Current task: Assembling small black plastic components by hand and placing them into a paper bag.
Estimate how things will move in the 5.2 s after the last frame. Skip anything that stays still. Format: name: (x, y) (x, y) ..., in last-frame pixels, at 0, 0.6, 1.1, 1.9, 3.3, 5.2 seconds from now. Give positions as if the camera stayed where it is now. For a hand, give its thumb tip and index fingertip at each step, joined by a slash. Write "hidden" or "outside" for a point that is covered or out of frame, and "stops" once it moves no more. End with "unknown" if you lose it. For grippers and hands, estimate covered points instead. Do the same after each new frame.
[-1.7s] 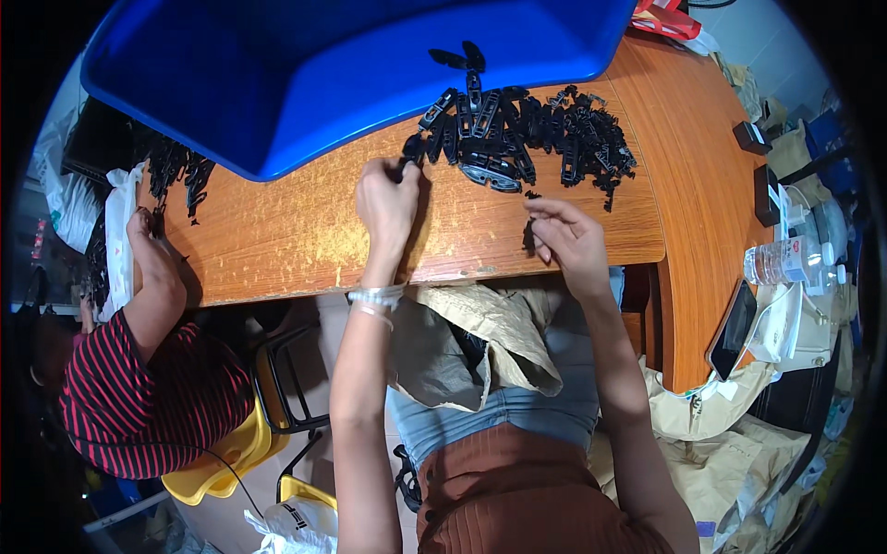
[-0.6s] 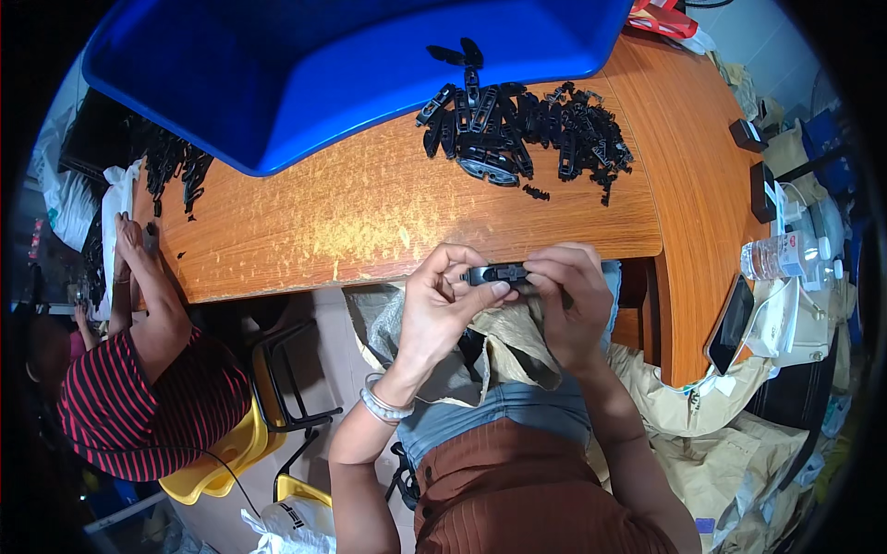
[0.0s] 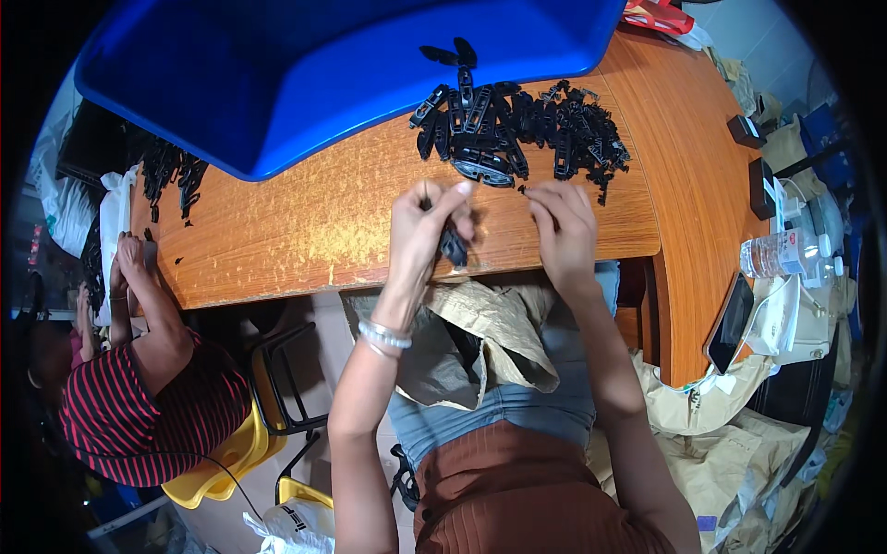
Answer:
black oblong plastic housing: (453, 247) (450, 234) (449, 271) hidden hidden hidden
black oblong plastic housing: (484, 173) (509, 212) (500, 253) hidden hidden hidden
small black plastic clip: (524, 190) (530, 230) (520, 250) hidden hidden hidden
black oblong plastic housing: hidden hidden hidden (400, 270) hidden (423, 245)
left hand: (468, 195)/(455, 204) (488, 229)/(489, 210) (500, 271)/(496, 246) (459, 354)/(458, 342) (505, 213)/(500, 204) (404, 263)/(398, 229)
right hand: (539, 205)/(537, 197) (544, 230)/(532, 217) (540, 250)/(537, 240) (519, 268)/(507, 244) (546, 216)/(549, 208) (538, 203)/(542, 198)

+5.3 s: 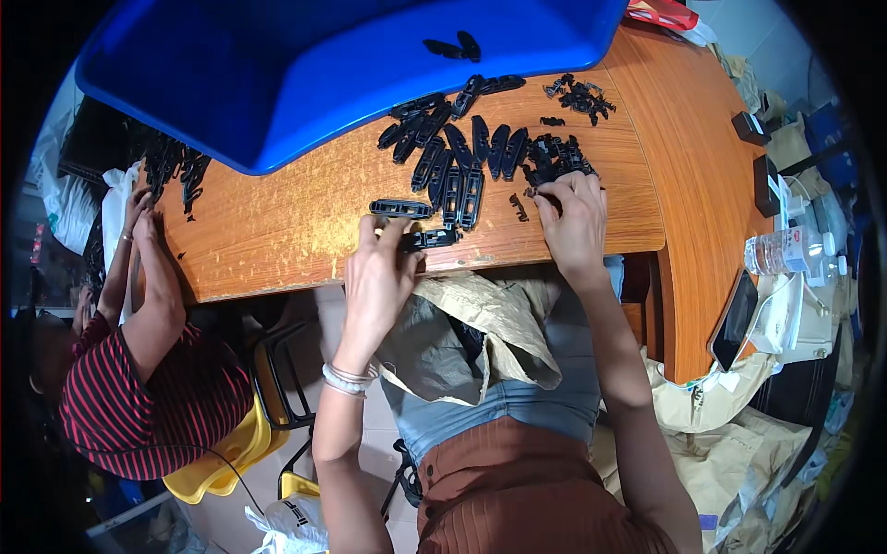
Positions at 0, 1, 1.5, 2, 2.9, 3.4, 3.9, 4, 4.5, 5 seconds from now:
black oblong plastic housing: (428, 238) (484, 281) (473, 279) (462, 285) hidden hidden hidden hidden hidden hidden
black oblong plastic housing: (401, 209) (401, 209) (401, 209) (401, 209) (396, 233) (457, 279) (474, 286) hidden hidden hidden
small black plastic clip: (520, 206) (520, 206) (520, 206) (520, 206) (509, 223) (477, 275) hidden hidden hidden hidden
black oblong plastic housing: (471, 198) (471, 198) (471, 198) (471, 198) (471, 198) (471, 198) (471, 198) (471, 198) (478, 200) (482, 254)
black oblong plastic housing: (452, 197) (452, 197) (452, 197) (452, 197) (452, 197) (452, 197) (452, 197) (452, 197) (446, 226) (455, 287)
small black plastic clip: hidden (547, 219) (547, 219) (547, 219) (547, 219) (547, 219) (547, 219) (544, 220) (526, 223) (509, 260)
left hand: (409, 256)/(404, 224) (493, 304)/(473, 252) (476, 292)/(448, 271) (460, 299)/(443, 292) (413, 247)/(405, 230) (478, 293)/(477, 267) (478, 280)/(477, 279) (471, 245)/(463, 253) (476, 227)/(462, 198) (502, 284)/(484, 255)
right hand: (542, 198)/(546, 193) (503, 274)/(496, 267) (510, 274)/(509, 264) (492, 295)/(486, 275) (521, 229)/(523, 220) (503, 278)/(492, 267) (515, 285)/(512, 267) (538, 240)/(540, 226) (538, 220)/(531, 209) (526, 266)/(521, 246)

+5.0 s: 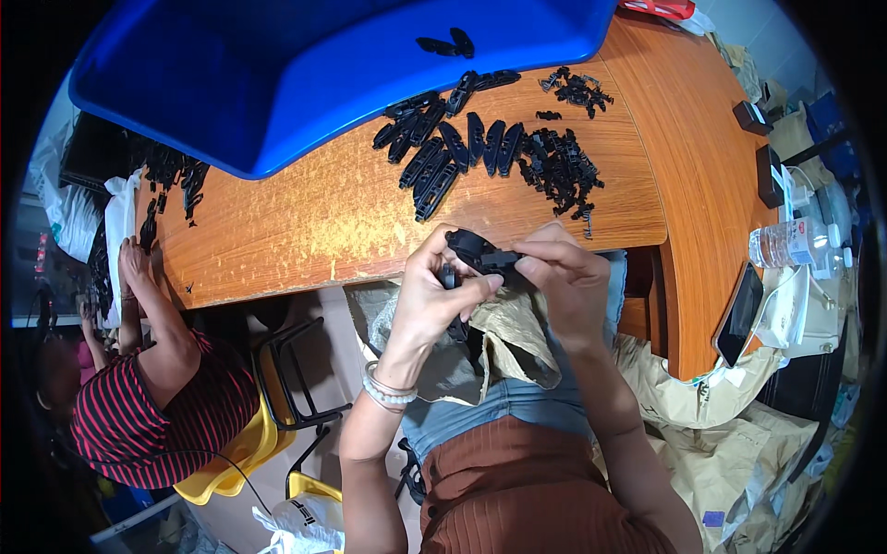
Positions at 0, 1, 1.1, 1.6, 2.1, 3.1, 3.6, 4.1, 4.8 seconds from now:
black oblong plastic housing: (477, 253) (479, 275) (476, 273) (462, 289) hidden hidden hidden hidden hidden
black oblong plastic housing: (437, 193) (437, 193) (437, 193) (437, 193) (437, 193) (439, 189) (514, 273) (487, 305) (491, 298)
small black plastic clip: (588, 223) (588, 223) (588, 223) (588, 223) (588, 223) (594, 224) (550, 271) (506, 301) hidden
left hand: (498, 283)/(479, 254) (493, 292)/(488, 268) (489, 288)/(485, 266) (467, 305)/(466, 286) (437, 339)/(436, 330) (435, 215)/(426, 200) (486, 260)/(498, 250) (503, 316)/(505, 283) (495, 307)/(495, 286)
right hand: (522, 264)/(515, 243) (525, 272)/(521, 267) (525, 273)/(518, 265) (484, 299)/(480, 271) (510, 280)/(498, 268) (596, 235)/(604, 230) (558, 280)/(560, 268) (533, 298)/(526, 290) (526, 303)/(521, 282)

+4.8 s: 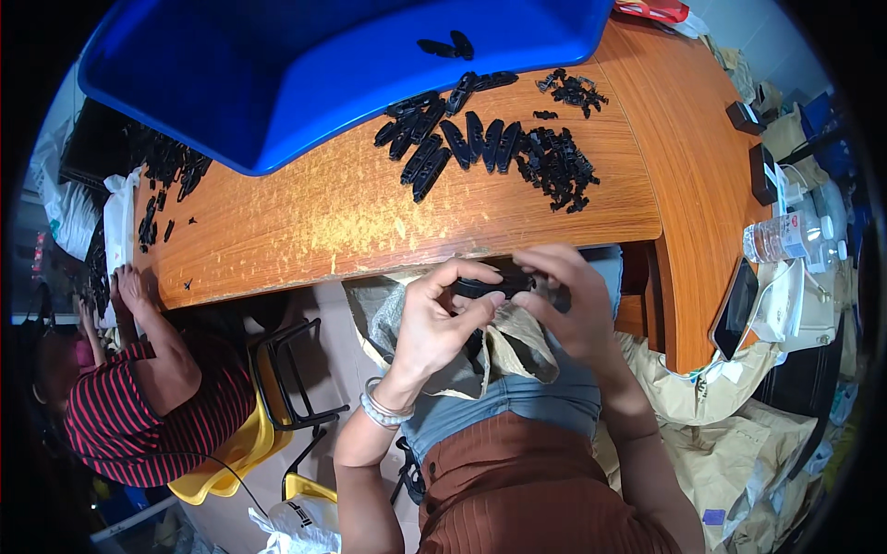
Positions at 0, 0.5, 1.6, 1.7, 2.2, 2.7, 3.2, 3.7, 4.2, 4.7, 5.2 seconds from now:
black oblong plastic housing: (491, 287) (429, 237) (429, 252) (427, 255) (412, 269) hidden hidden hidden hidden hidden hidden
black oblong plastic housing: (431, 175) (431, 175) (473, 232) (474, 235) (469, 251) hidden hidden hidden hidden hidden hidden
black oblong plastic housing: (420, 159) (420, 159) (420, 159) (420, 159) (420, 159) (420, 159) (408, 158) (451, 193) (467, 232) (472, 239) (486, 247)
small black plastic clip: (545, 115) (545, 115) (545, 115) (545, 115) (545, 115) (545, 115) (546, 105) (532, 165) (497, 240) hidden hidden
left hand: (495, 297)/(495, 277) (432, 190)/(427, 211) (472, 246)/(465, 229) (476, 252)/(468, 231) (463, 270)/(458, 255) (442, 301)/(450, 295) (418, 175)/(398, 174) (443, 202)/(444, 179) (494, 262)/(476, 228) (489, 261)/(488, 235) (492, 264)/(497, 247)
right hand: (525, 294)/(520, 272) (586, 175)/(592, 165) (513, 226)/(514, 220) (515, 227)/(516, 221) (497, 263)/(489, 238) (599, 153)/(588, 143) (547, 116)/(547, 108) (546, 168)/(536, 158) (518, 240)/(516, 230) (518, 243)/(521, 236) (513, 273)/(508, 253)

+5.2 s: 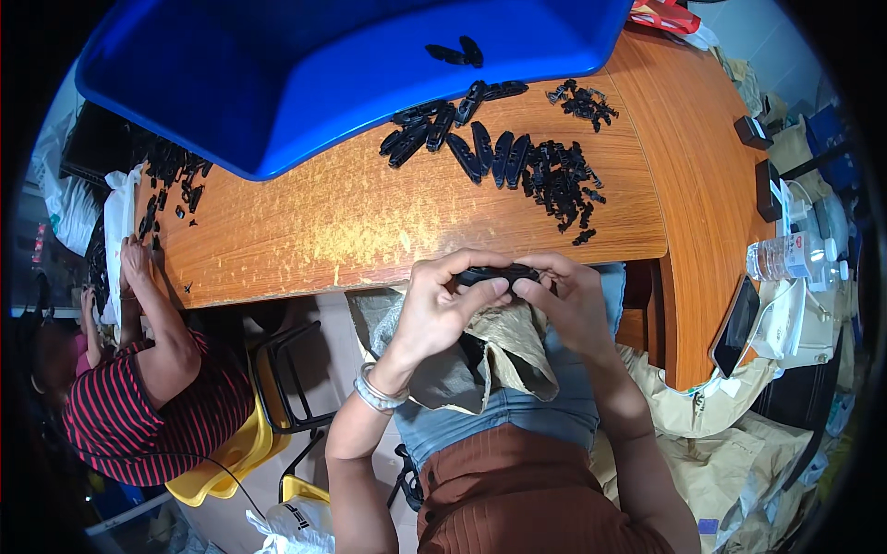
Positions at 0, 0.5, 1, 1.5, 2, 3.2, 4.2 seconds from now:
black oblong plastic housing: (464, 158) (462, 153) (456, 210) (466, 222) (471, 226) hidden hidden
black oblong plastic housing: (481, 147) (481, 147) (481, 147) (481, 147) (481, 147) (481, 147) (444, 180)
left hand: (498, 283)/(503, 265) (465, 151)/(450, 168) (462, 215)/(451, 203) (475, 224)/(466, 217) (479, 229)/(471, 216) (448, 349)/(449, 339) (443, 173)/(447, 183)
right hand: (517, 290)/(513, 270) (546, 165)/(554, 161) (543, 176)/(548, 171) (549, 163)/(543, 152) (548, 160)/(545, 145) (520, 238)/(507, 228) (552, 149)/(553, 147)

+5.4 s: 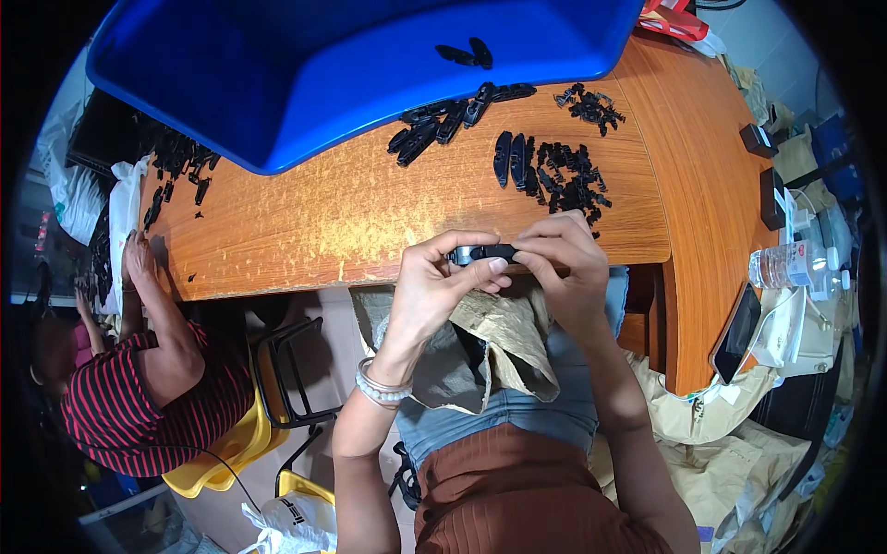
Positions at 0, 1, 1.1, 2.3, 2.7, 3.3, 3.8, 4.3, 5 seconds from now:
black oblong plastic housing: (502, 159) (494, 145) (488, 143) (479, 229) (486, 235) hidden hidden hidden hidden
black oblong plastic housing: (518, 161) (518, 161) (518, 161) (518, 161) (518, 161) (518, 161) (492, 152) (487, 227) (480, 236)
small black plastic clip: hidden hidden hidden hidden hidden hidden (546, 184) (503, 226) hidden
left hand: (496, 264)/(497, 239) (497, 158)/(477, 165) (494, 161)/(474, 165) (494, 243)/(488, 220) (489, 246)/(486, 229) (483, 294)/(474, 302) (499, 166)/(479, 164) (500, 245)/(494, 218) (463, 210)/(467, 215)
right hand: (525, 252)/(524, 240) (554, 176)/(555, 166) (556, 174)/(557, 165) (526, 235)/(521, 230) (512, 251)/(507, 232) (579, 175)/(575, 168) (552, 193)/(557, 186) (528, 224)/(524, 211) (513, 230)/(507, 220)

